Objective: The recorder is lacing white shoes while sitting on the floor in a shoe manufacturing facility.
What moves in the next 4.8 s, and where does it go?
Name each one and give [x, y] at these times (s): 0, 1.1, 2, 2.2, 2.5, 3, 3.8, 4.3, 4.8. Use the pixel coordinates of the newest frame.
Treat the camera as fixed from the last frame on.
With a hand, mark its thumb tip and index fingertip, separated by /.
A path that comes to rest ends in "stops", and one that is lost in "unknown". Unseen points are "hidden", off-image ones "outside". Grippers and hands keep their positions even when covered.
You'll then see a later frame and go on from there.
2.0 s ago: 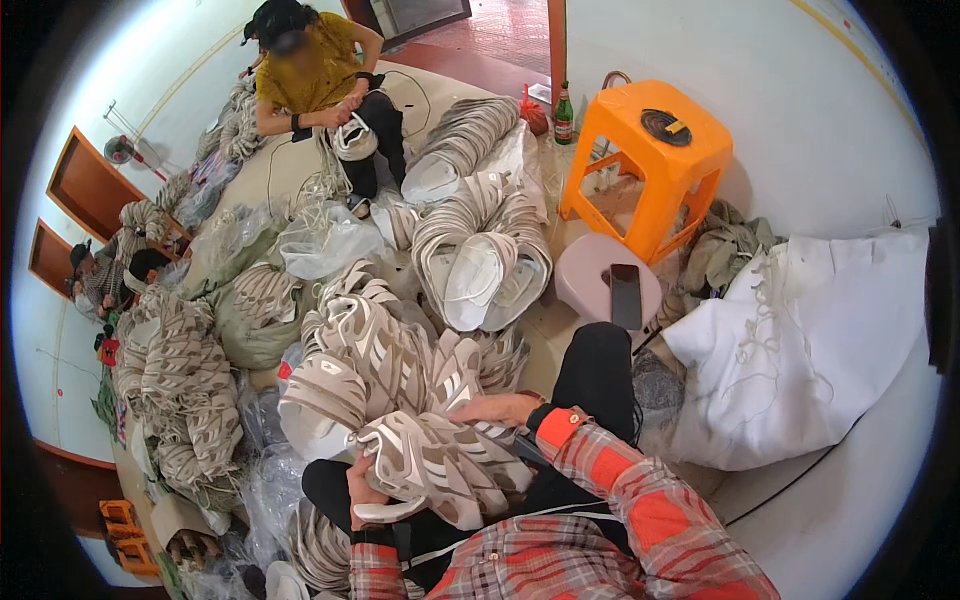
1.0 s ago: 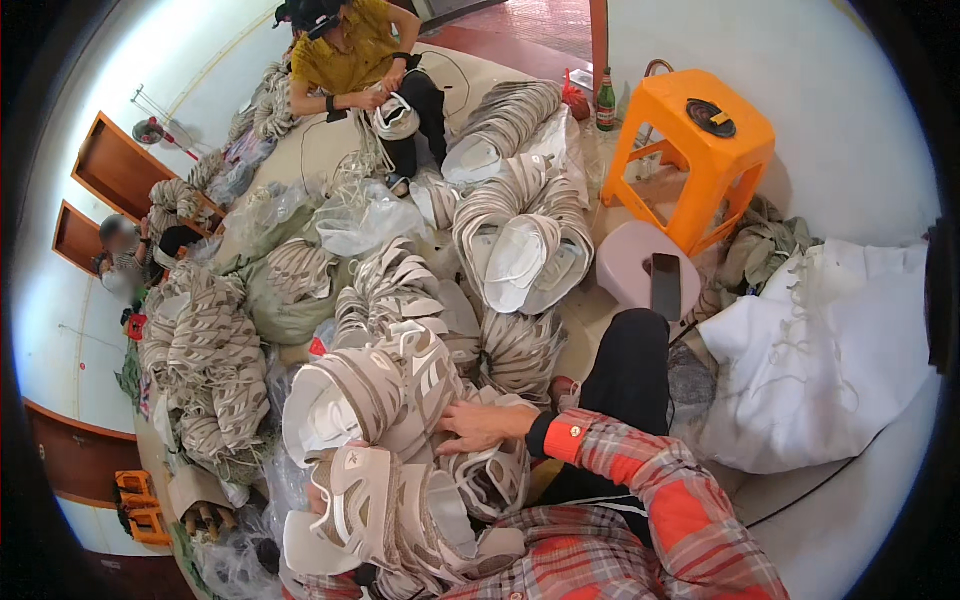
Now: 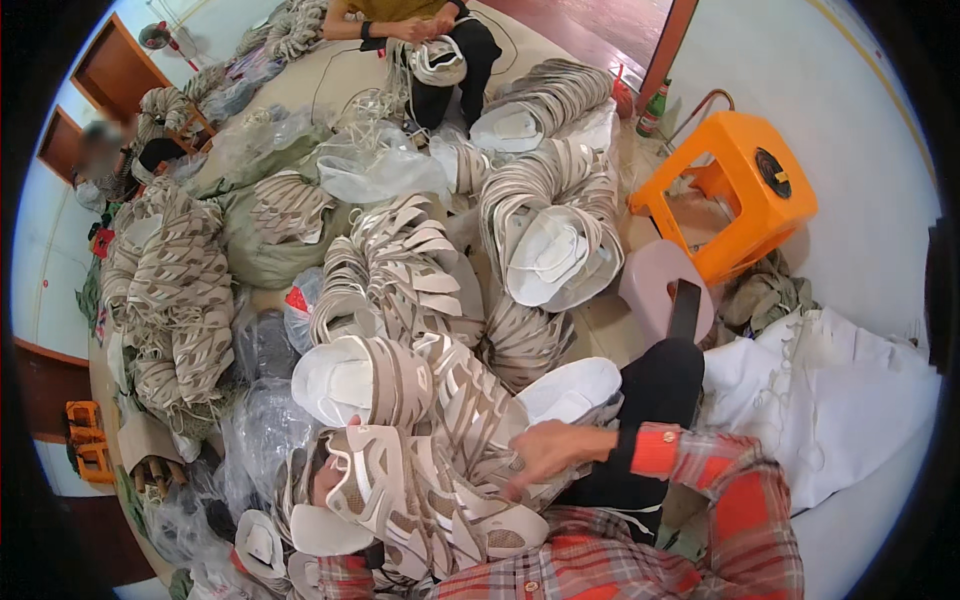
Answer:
short stack of beige and white shoe uppers: [417, 502] [425, 494] [502, 390] [445, 420] [487, 406] [499, 424] [471, 465] [485, 447] [484, 438]
long curved stack of beige shoe uppers: [432, 387] [424, 334] stops
left hand: [353, 433]/[377, 421] [347, 439]/[369, 430] [438, 319]/[453, 303] [371, 350]/[386, 329] [413, 347]/[420, 319] [423, 372]/[441, 345] [455, 451]/[431, 417] [441, 399]/[427, 368] [485, 445]/[444, 404]
right hand: [505, 483]/[521, 453] [479, 449]/[494, 439] [525, 366]/[520, 362] [503, 373]/[505, 366] [508, 370]/[506, 361] [487, 336]/[478, 316] [473, 404]/[459, 352] [460, 398]/[458, 373] [464, 386]/[462, 353]

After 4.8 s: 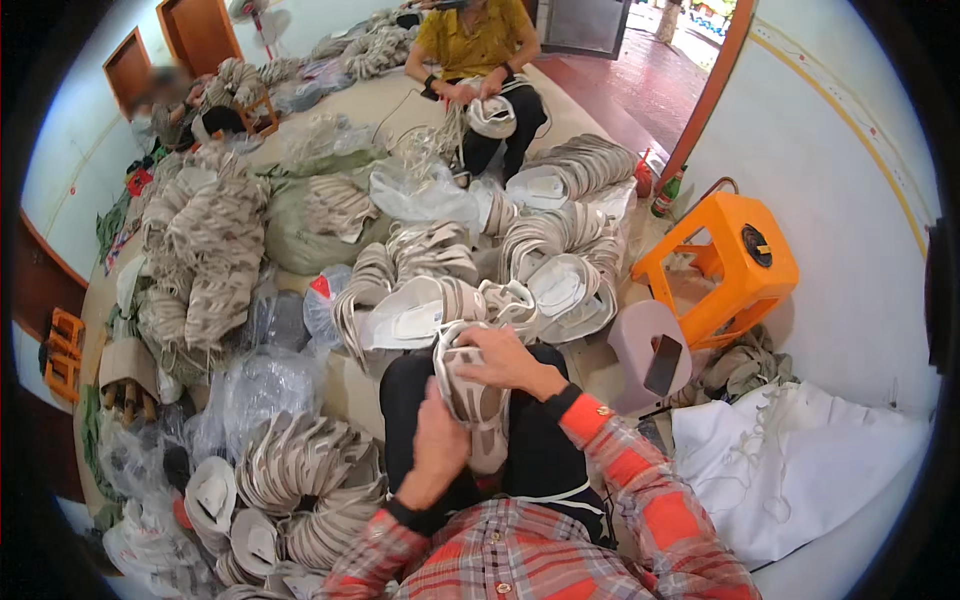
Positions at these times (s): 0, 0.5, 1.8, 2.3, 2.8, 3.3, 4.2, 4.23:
flat white shoelace: [540, 499] [540, 499] [540, 499] [540, 499] [540, 500] [462, 427] [490, 473] [487, 471]
left hand: [468, 425]/[440, 380] [495, 395]/[475, 357] [454, 386]/[456, 355] [460, 392]/[454, 382] [466, 433]/[466, 428] [287, 407]/[290, 411] [420, 479]/[421, 473] [419, 469]/[421, 461]
right hand: [462, 365]/[466, 339] [512, 387]/[504, 354] [488, 352]/[492, 327] [485, 354]/[492, 331] [571, 495]/[573, 489] [599, 424]/[593, 423] [648, 381]/[649, 364] [623, 386]/[622, 370]

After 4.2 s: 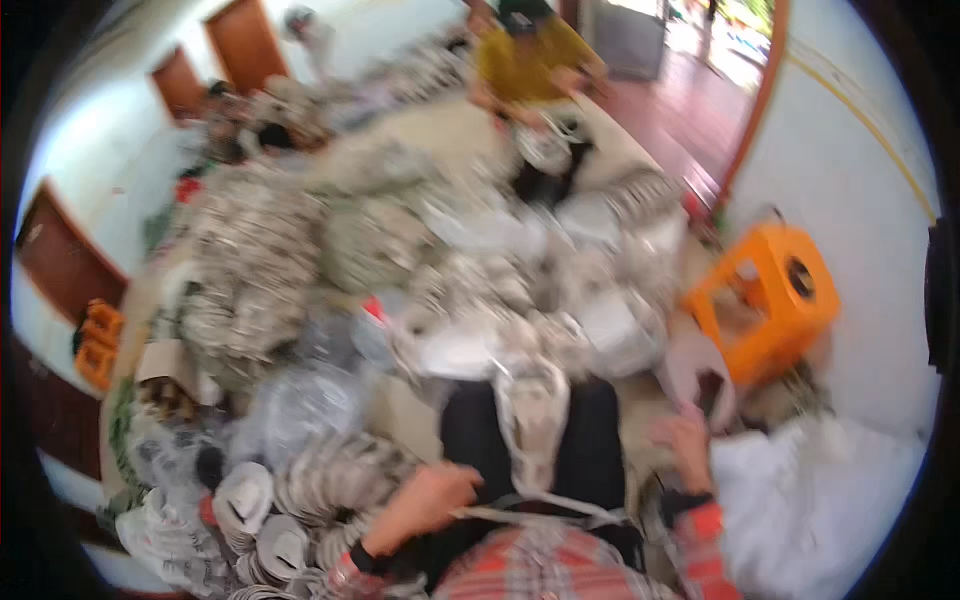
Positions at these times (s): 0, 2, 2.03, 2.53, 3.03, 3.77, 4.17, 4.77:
flat white shoelace: [540, 501] [551, 466] [542, 464] [532, 456] [532, 462] [496, 462] [544, 454] [586, 447]
left hand: [475, 495]/[476, 488] [517, 461]/[514, 458] [505, 463]/[504, 459] [289, 363]/[291, 372] [113, 438]/[121, 435] unknown
right hand: [671, 428]/[671, 413] [563, 472]/[565, 458] [574, 482]/[574, 464] [699, 491]/[691, 472] [647, 506]/[658, 514] [856, 413]/[857, 417] [692, 447]/[675, 436] [668, 447]/[661, 449]

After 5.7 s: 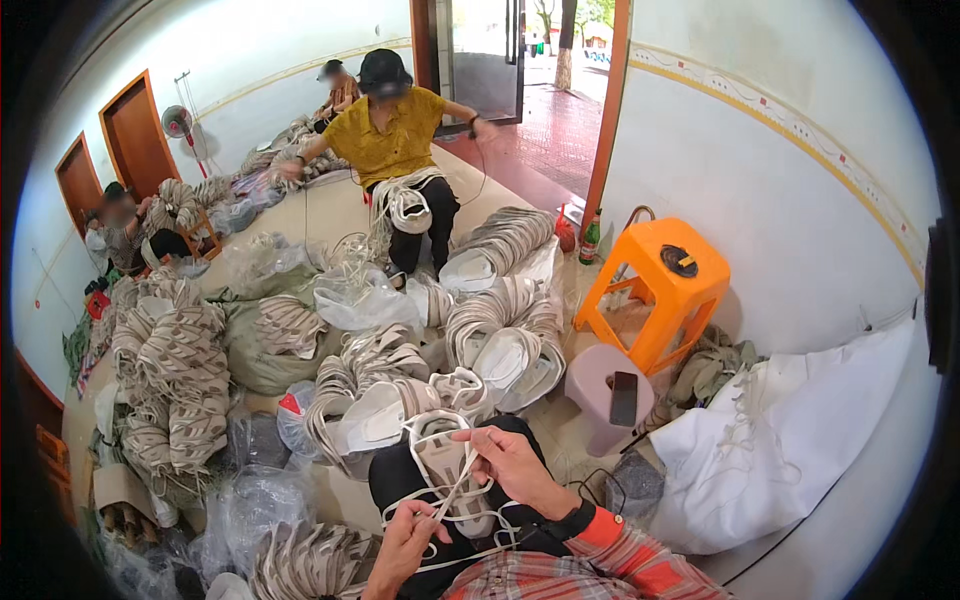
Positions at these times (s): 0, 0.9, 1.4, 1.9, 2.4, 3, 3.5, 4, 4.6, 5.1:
flat white shoelace: [454, 487] [433, 501] [418, 417] [477, 492] [364, 584] [56, 431] hidden hidden hidden outside
left hand: [431, 518]/[434, 515] [437, 489]/[413, 473] [330, 500]/[318, 490] [462, 496]/[455, 492] outside unknown
right hand: [474, 435]/[457, 443] [439, 484]/[437, 478] [474, 318]/[474, 329] [487, 74]/[489, 121] [505, 39]/[507, 76] unknown

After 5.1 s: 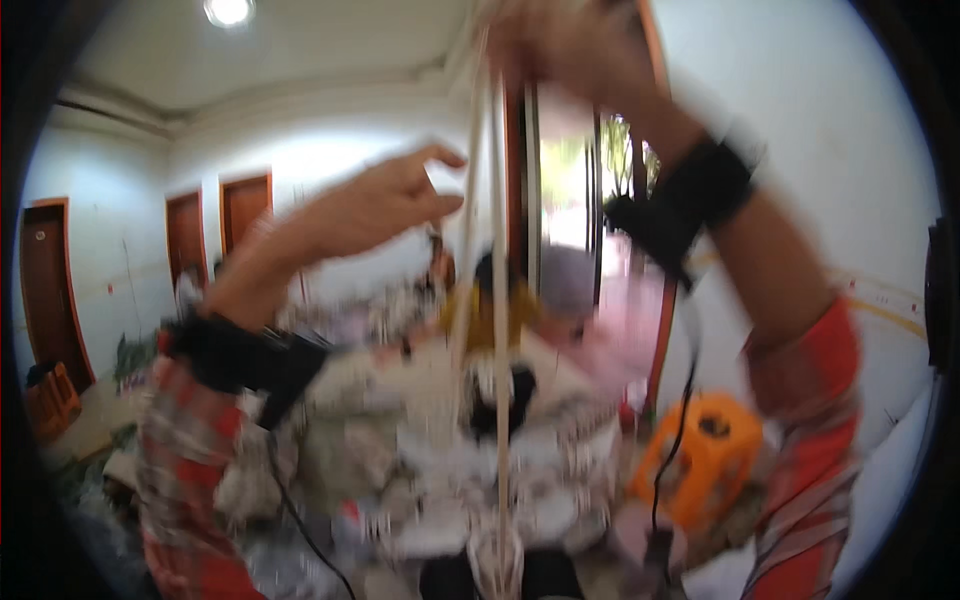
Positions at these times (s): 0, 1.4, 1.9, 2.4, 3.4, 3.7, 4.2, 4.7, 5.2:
flat white shoelace: [495, 315] [517, 545] [491, 547] [509, 597] outside outside [500, 589] stops
left hand: [454, 196]/[454, 174] [494, 590]/[493, 583] [281, 540]/[291, 552] [499, 587]/[507, 586] [504, 591]/[505, 595] [502, 596]/[499, 593] [476, 552]/[476, 548] [464, 585]/[467, 594] [468, 590]/[472, 593]
right hand: [502, 52]/[481, 64] [747, 345]/[739, 348] [786, 392]/[781, 394] [519, 594]/[522, 594] [520, 599]/[522, 599] outside [532, 597]/[530, 591] outside [537, 597]/[543, 599]

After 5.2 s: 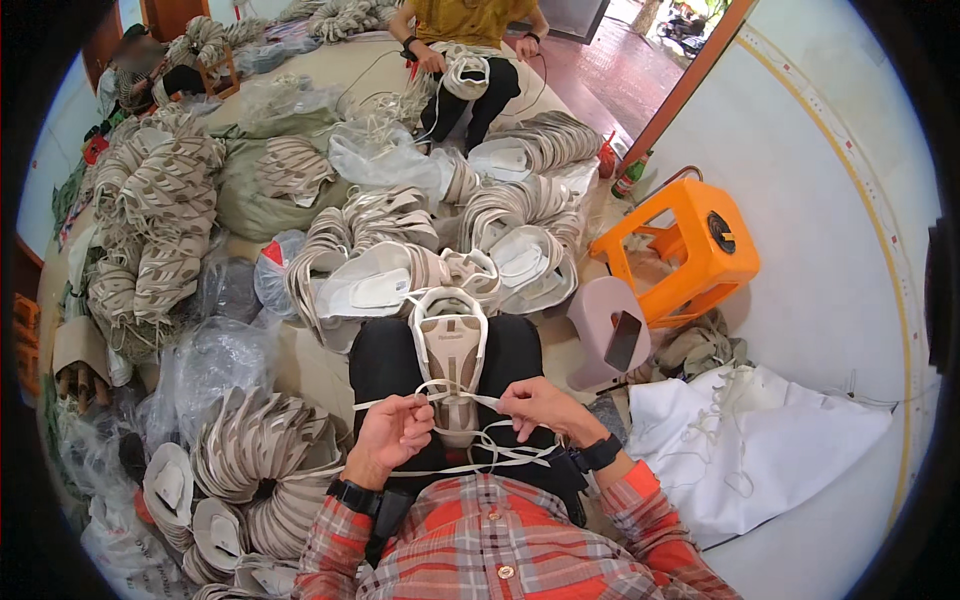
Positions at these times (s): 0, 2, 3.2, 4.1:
flat white shoelace: [453, 394] [376, 369] [352, 419] [357, 476]
left hand: [411, 396]/[417, 403] [206, 165]/[218, 155] [290, 467]/[297, 472] [197, 410]/[203, 400]
right hand: [499, 413]/[506, 414] [443, 356]/[454, 367] [416, 384]/[428, 391] [521, 484]/[514, 477]

